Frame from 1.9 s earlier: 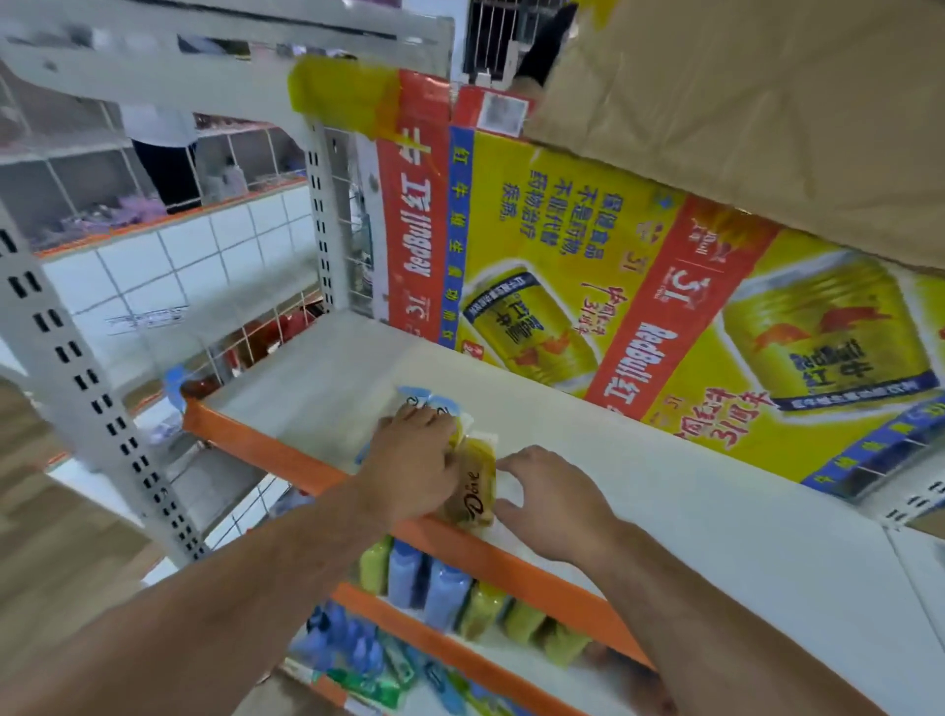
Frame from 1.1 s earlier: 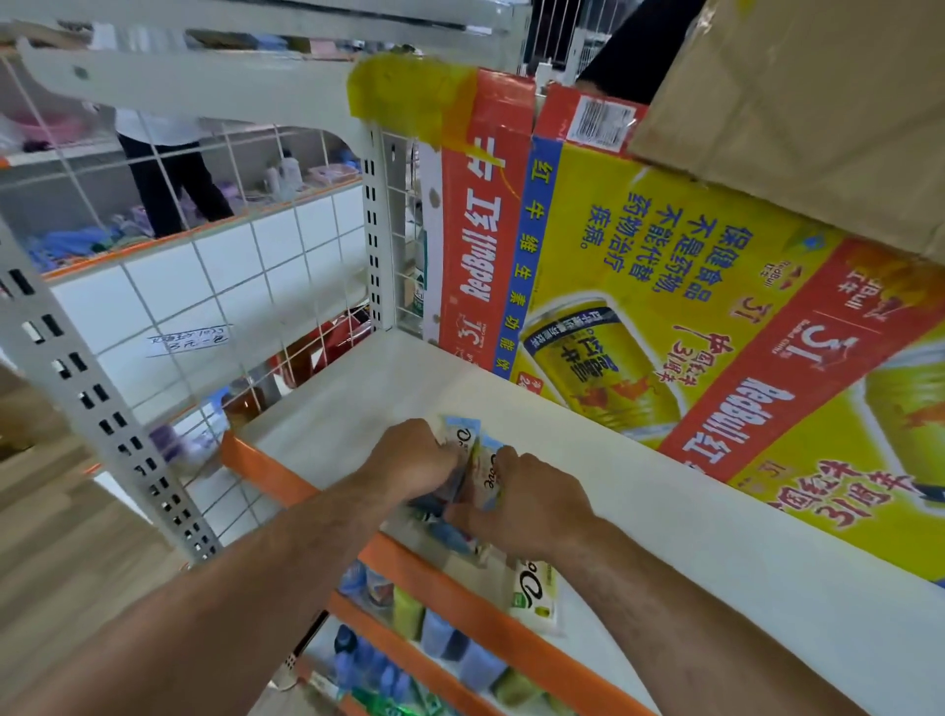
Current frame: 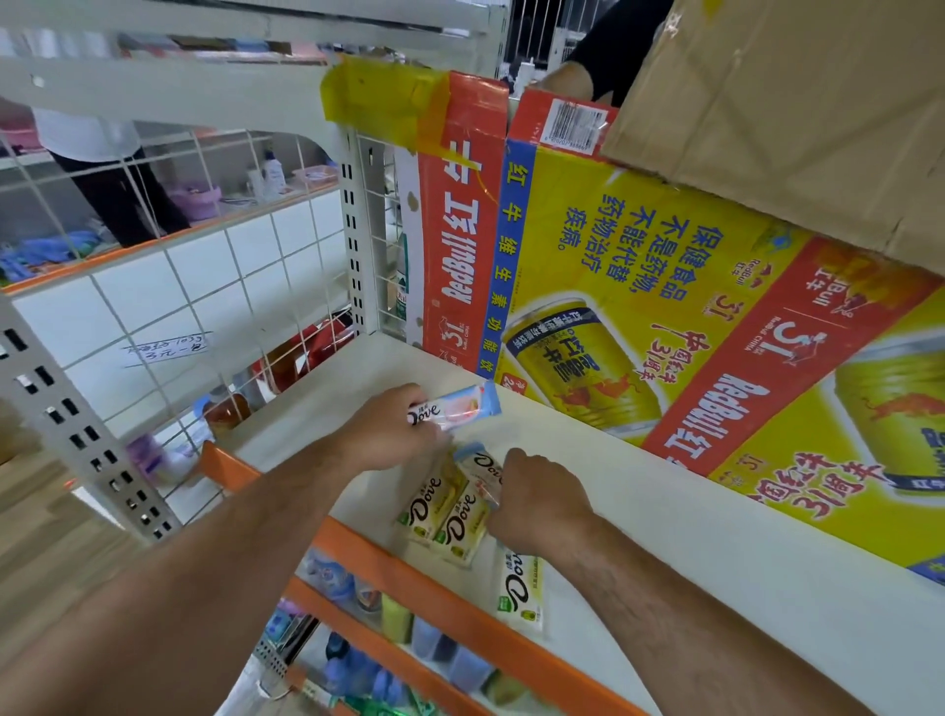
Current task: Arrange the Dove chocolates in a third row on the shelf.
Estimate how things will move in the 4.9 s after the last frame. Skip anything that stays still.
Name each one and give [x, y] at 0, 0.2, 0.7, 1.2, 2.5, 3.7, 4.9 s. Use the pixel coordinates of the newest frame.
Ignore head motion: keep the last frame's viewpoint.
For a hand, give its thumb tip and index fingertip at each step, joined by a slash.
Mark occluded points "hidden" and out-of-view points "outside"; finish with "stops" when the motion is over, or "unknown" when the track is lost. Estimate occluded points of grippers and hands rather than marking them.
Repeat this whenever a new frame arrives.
blue Dove chocolate bar: [453, 407] [488, 406] [745, 554] outside outside outside outside
blue Dove chocolate bar: [481, 469] [506, 491] [759, 680] outside outside outside outside
left hand: [438, 430]/[428, 421] [469, 456]/[465, 412] [695, 578]/[710, 537] outside outside outside outside
right hand: [498, 507]/[511, 475] [536, 520]/[538, 494] [786, 710]/[762, 644] outside outside outside outside

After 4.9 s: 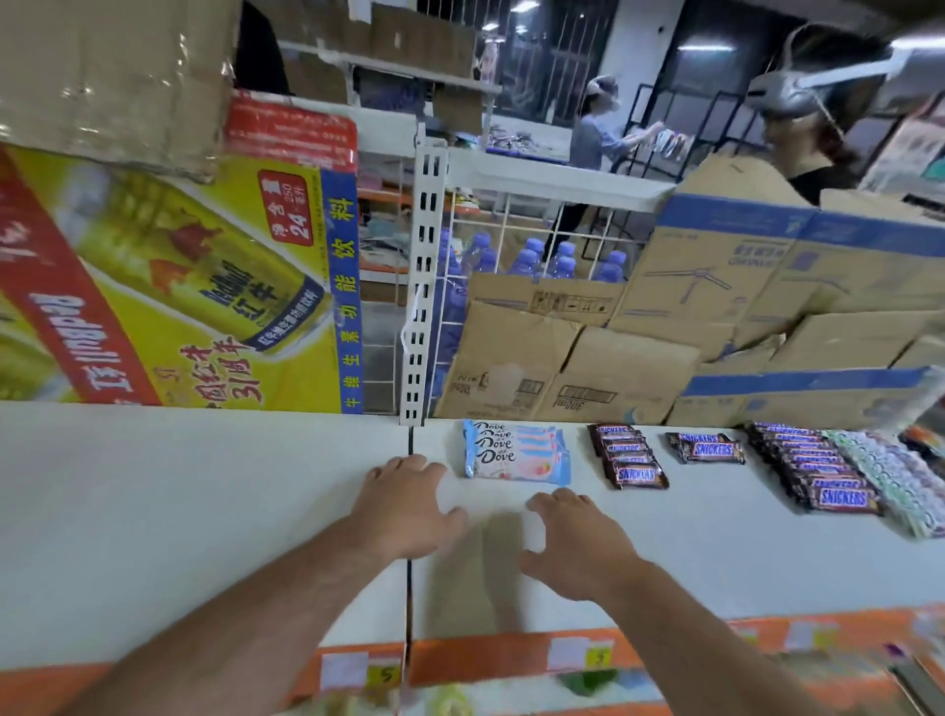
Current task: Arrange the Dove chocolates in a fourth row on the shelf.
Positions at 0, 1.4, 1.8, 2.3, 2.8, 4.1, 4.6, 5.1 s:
yellow Dove chocolate bar: outside outside outside outside [206, 547] [332, 478] [323, 455] [320, 455]
yellow Dove chocolate bar: outside outside outside outside [209, 474] [322, 433] stops
left hand: [464, 505]/[445, 463] outside outside outside [173, 500]/[197, 460] [235, 464]/[250, 438] stops
right hand: [518, 549]/[528, 506] outside outside outside [200, 564]/[213, 516] [333, 487]/[332, 455] [320, 458]/[321, 430] [307, 466]/[314, 427]

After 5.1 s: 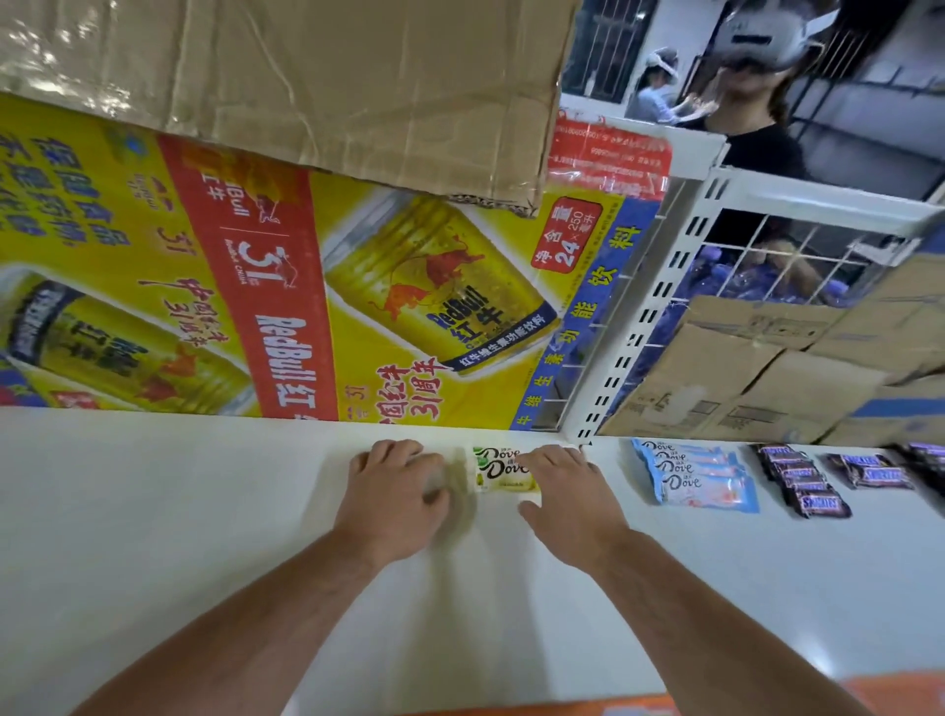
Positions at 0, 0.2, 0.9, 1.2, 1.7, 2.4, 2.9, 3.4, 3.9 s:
yellow Dove chocolate bar: outside outside outside outside outside [184, 583] [480, 514] [501, 480] hidden
left hand: [445, 491]/[444, 457] [443, 502]/[436, 461] [196, 696]/[201, 602] outside/[9, 591] outside [102, 504]/[158, 461] [421, 486]/[437, 458] [480, 486]/[456, 447] [505, 497]/[492, 447]
right hand: [519, 496]/[514, 452] [508, 540]/[498, 496] [292, 698]/[270, 634] [81, 687]/[72, 615] outside [151, 622]/[174, 569] [500, 537]/[489, 497] [527, 492]/[523, 463] [549, 499]/[539, 462]

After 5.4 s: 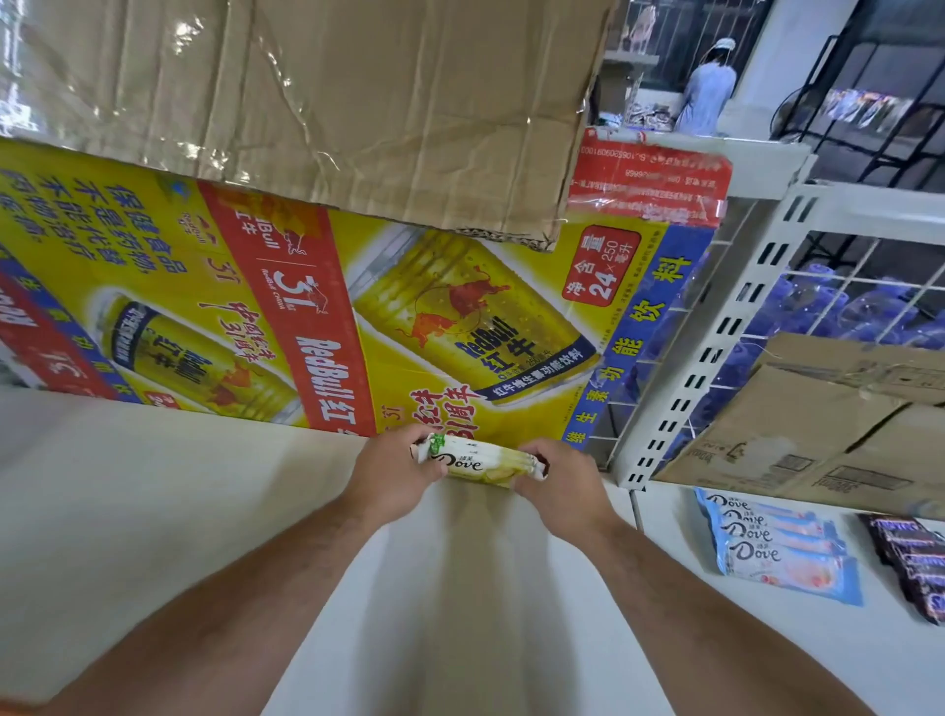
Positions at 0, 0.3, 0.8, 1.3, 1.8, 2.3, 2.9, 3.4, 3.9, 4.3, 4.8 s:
stack of blue Dove bars: [774, 530] [774, 530] [774, 530] [774, 530] [774, 530] [774, 530] [760, 536] [751, 544] [750, 535] [725, 501] [726, 500]
left hand: [446, 465]/[440, 436] [440, 470]/[432, 445] [433, 461]/[427, 442] [431, 460]/[424, 446] [433, 459]/[418, 434] [624, 577]/[637, 536] [790, 589]/[707, 477] [752, 584]/[735, 528] [723, 561]/[713, 506] [709, 522]/[681, 476] [691, 505]/[679, 480]
right hand: [513, 483]/[513, 461] [505, 484]/[509, 466] [514, 475]/[518, 461] [515, 473]/[518, 465] [524, 495]/[538, 474] [664, 593]/[655, 576] [815, 590]/[787, 519] [800, 574]/[803, 536] [813, 578]/[798, 537] [774, 533]/[767, 499] [773, 512]/[771, 502]

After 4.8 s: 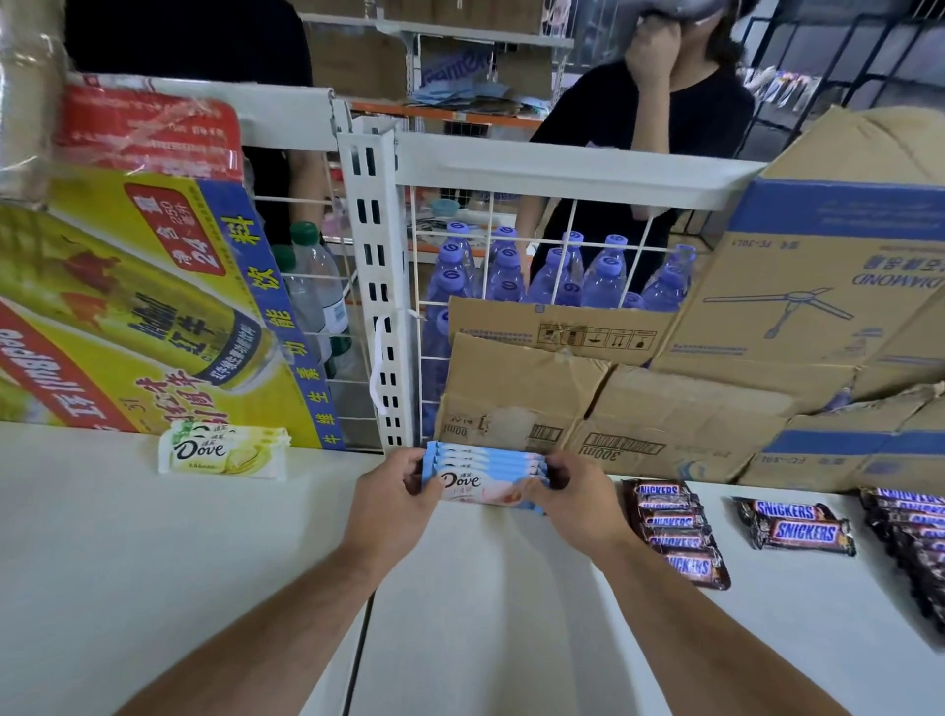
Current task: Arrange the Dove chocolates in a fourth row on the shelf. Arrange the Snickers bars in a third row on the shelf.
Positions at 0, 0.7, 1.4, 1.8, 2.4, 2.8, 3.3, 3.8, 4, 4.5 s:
stack of small dark Snickers bars: [675, 533] [675, 533] [659, 529] [656, 544] [633, 503] [625, 490] stops
left hand: [438, 481]/[431, 457] [532, 554]/[544, 513] [691, 590]/[634, 462] [685, 590]/[665, 522] [623, 531]/[623, 484] [621, 519]/[597, 457] [611, 511]/[600, 474] [716, 575]/[720, 549] [755, 551]/[743, 515] [790, 548]/[770, 499]
right hand: [520, 484]/[529, 473] [574, 563]/[561, 529] [699, 581]/[659, 485] [697, 584]/[682, 525] [659, 534]/[664, 504] [641, 522]/[644, 476] [649, 511]/[658, 479] [741, 576]/[736, 577] [795, 566]/[792, 567] [832, 541]/[814, 515]

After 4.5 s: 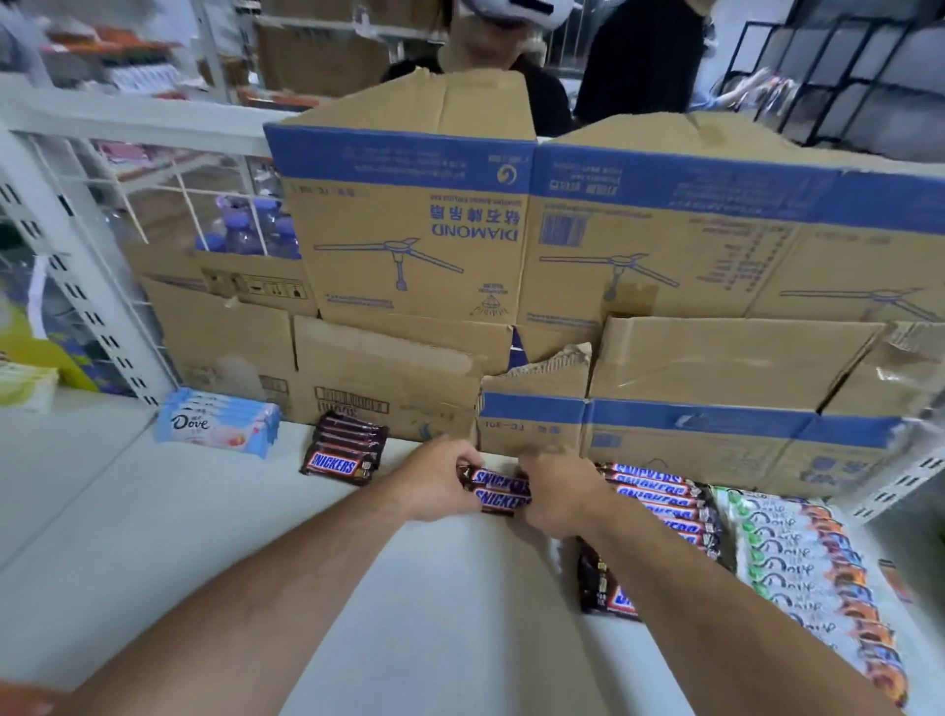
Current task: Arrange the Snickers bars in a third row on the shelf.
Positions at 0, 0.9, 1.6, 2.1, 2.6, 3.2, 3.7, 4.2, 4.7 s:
pair of Snickers bars: [498, 489] [464, 456] stops
long row of Snickers bars: [657, 520] [657, 520] [657, 520] [657, 520] [659, 553] [662, 555] [653, 601] [610, 567] [601, 558]
left hand: [480, 507]/[485, 462] [433, 449]/[437, 433] [435, 453]/[425, 430] [555, 528]/[562, 484] [662, 602]/[653, 522] [663, 608]/[651, 505] [645, 670]/[653, 498] [599, 634]/[589, 474] [603, 631]/[596, 471]
right hand: [522, 503]/[522, 480] [477, 462]/[486, 446] [483, 457]/[502, 446] [598, 500]/[594, 497] [641, 500]/[653, 487] [656, 548]/[652, 483] [688, 696]/[641, 508] [595, 565]/[650, 475] [601, 635]/[626, 482]

